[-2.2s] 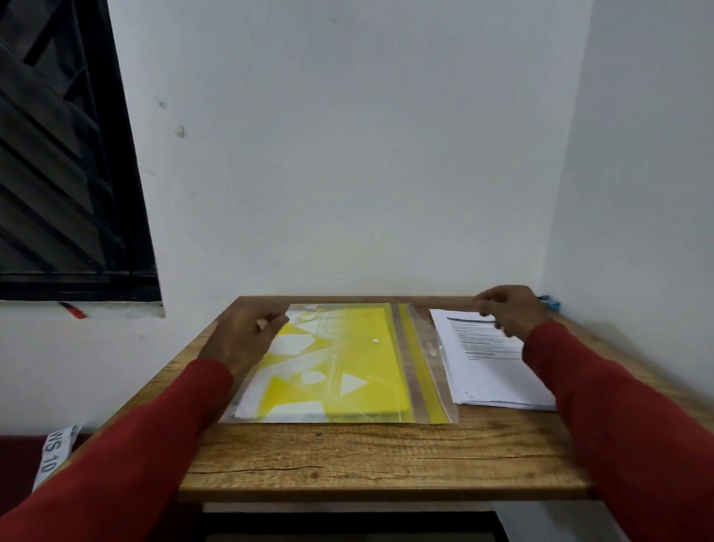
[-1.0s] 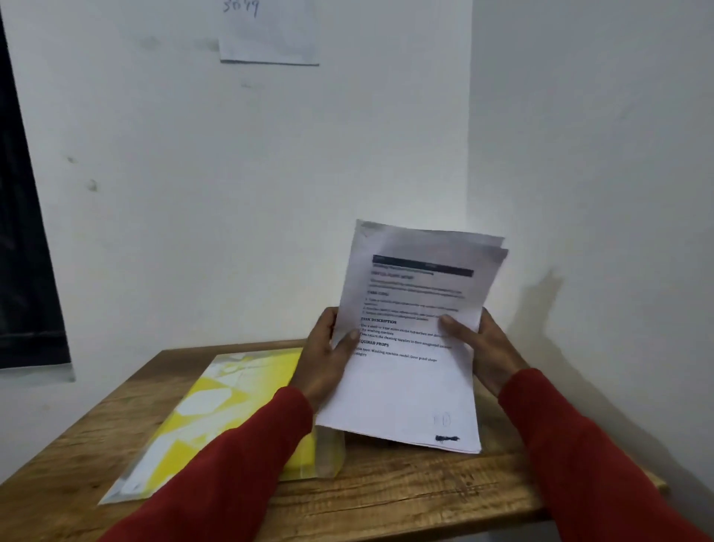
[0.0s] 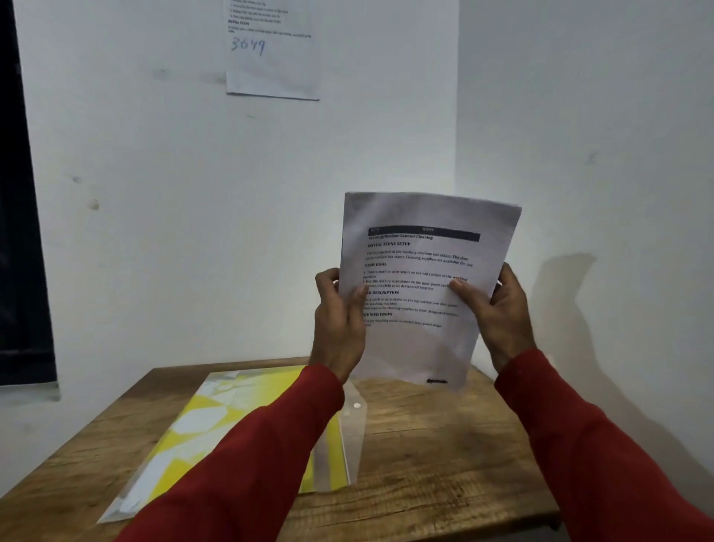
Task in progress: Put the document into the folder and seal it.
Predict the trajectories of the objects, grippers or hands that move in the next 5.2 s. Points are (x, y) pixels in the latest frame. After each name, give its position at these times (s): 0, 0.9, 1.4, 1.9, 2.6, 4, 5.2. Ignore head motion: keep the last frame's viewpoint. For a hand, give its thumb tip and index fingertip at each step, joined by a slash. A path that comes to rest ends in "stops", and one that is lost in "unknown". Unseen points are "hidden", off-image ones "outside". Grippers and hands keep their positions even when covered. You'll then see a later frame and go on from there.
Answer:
stack of printed white papers: (419, 291) (404, 322) (396, 377) (393, 392) (382, 410) (381, 428) (323, 400)
yellow patterned plastic folder: (229, 422) (229, 422) (229, 422) (215, 422) (202, 416) (189, 423) (206, 421)
left hand: (365, 286)/(349, 279) (352, 332)/(337, 322) (320, 426)/(285, 409) (299, 405)/(291, 388) (265, 393)/(265, 375) (257, 387)/(269, 365) (274, 409)/(291, 385)
right hand: (455, 285)/(467, 265) (441, 328)/(436, 317) (428, 376)/(428, 369) (418, 395)/(411, 389) (410, 404)/(407, 408) (403, 409)/(411, 416) (343, 392)/(346, 394)

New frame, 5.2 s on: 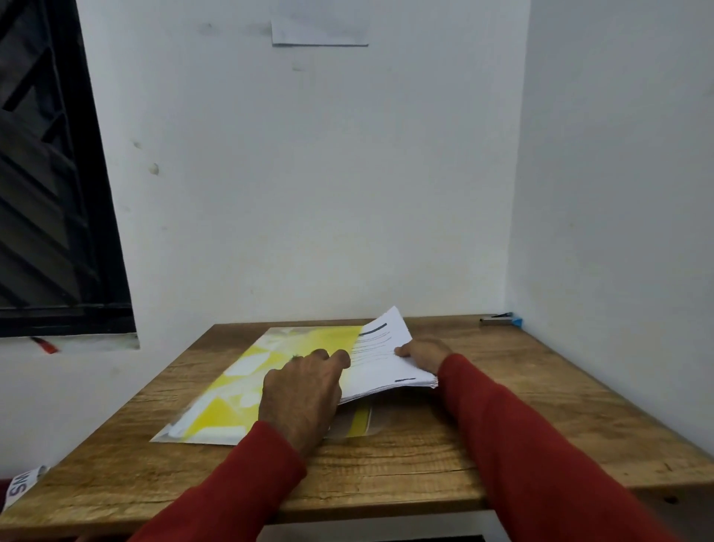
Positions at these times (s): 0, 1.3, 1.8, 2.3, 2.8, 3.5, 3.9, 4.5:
stack of printed white papers: (374, 360) (364, 352) (354, 379) (343, 385) (314, 390) (320, 392) (306, 389) (306, 392)
yellow patterned plastic folder: (273, 369) (287, 382) (300, 388) (312, 391) stops
left hand: (330, 364)/(345, 343) (353, 373)/(366, 355) (251, 352)/(240, 374) (247, 367)/(243, 364) (247, 368)/(244, 368) (249, 367)/(247, 370) (242, 359)/(245, 366) (261, 361)/(246, 368)
right hand: (394, 353)/(396, 356) (367, 367)/(372, 353) (368, 370)/(371, 357) (377, 367)/(374, 355) (372, 374)/(365, 364) (377, 377)/(369, 360) (366, 374)/(358, 360) (398, 349)/(396, 335)

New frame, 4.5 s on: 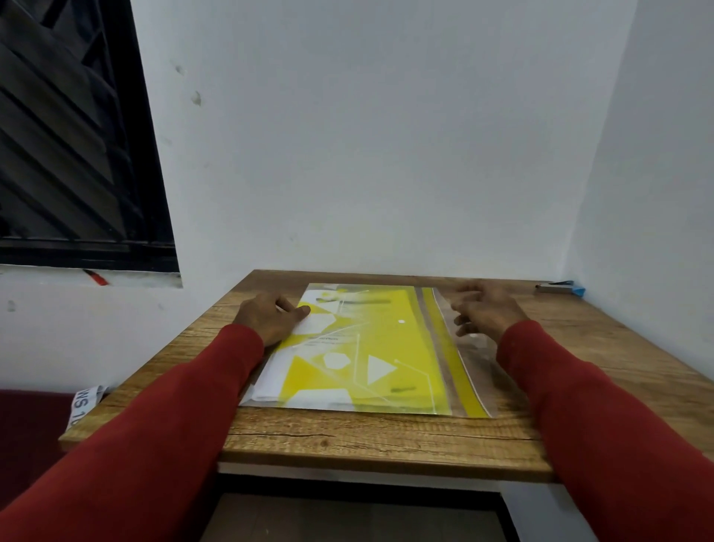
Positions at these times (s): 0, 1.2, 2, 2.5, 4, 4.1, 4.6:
stack of printed white papers: (351, 343) (361, 356) (408, 375) stops
yellow patterned plastic folder: (359, 345) (369, 355) (403, 368) stops
left hand: (307, 308)/(291, 314) (375, 341)/(369, 316) (406, 343)/(401, 314) (409, 346)/(402, 320) (411, 346)/(400, 323) stops
right hand: (453, 307)/(452, 293) (450, 330)/(473, 313) (419, 307)/(425, 297) (408, 292)/(408, 287) (422, 312)/(399, 321) (426, 312)/(399, 323) (420, 308)/(392, 320)

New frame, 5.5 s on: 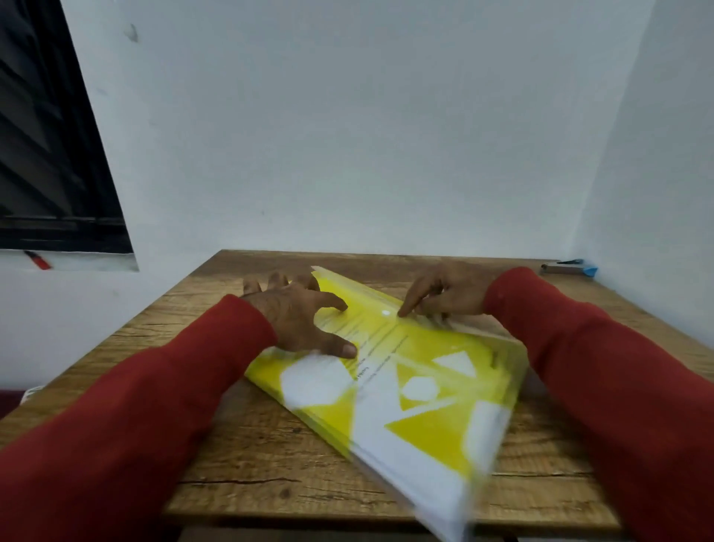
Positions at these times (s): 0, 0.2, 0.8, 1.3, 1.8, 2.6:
stack of printed white papers: (377, 369) (330, 344) (325, 319) (290, 299) (290, 299) (285, 294)
yellow patterned plastic folder: (379, 369) (339, 344) (330, 324) (292, 301) (292, 301) (287, 298)
left hand: (351, 348)/(342, 307) (315, 322)/(334, 307) (335, 342)/(330, 315) (282, 326)/(282, 298) (281, 322)/(279, 296) (290, 317)/(292, 305)
right hand: (417, 305)/(399, 311) (386, 311)/(372, 290) (348, 325)/(353, 296) (311, 306)/(320, 288) (313, 306)/(320, 283) (336, 312)/(332, 292)

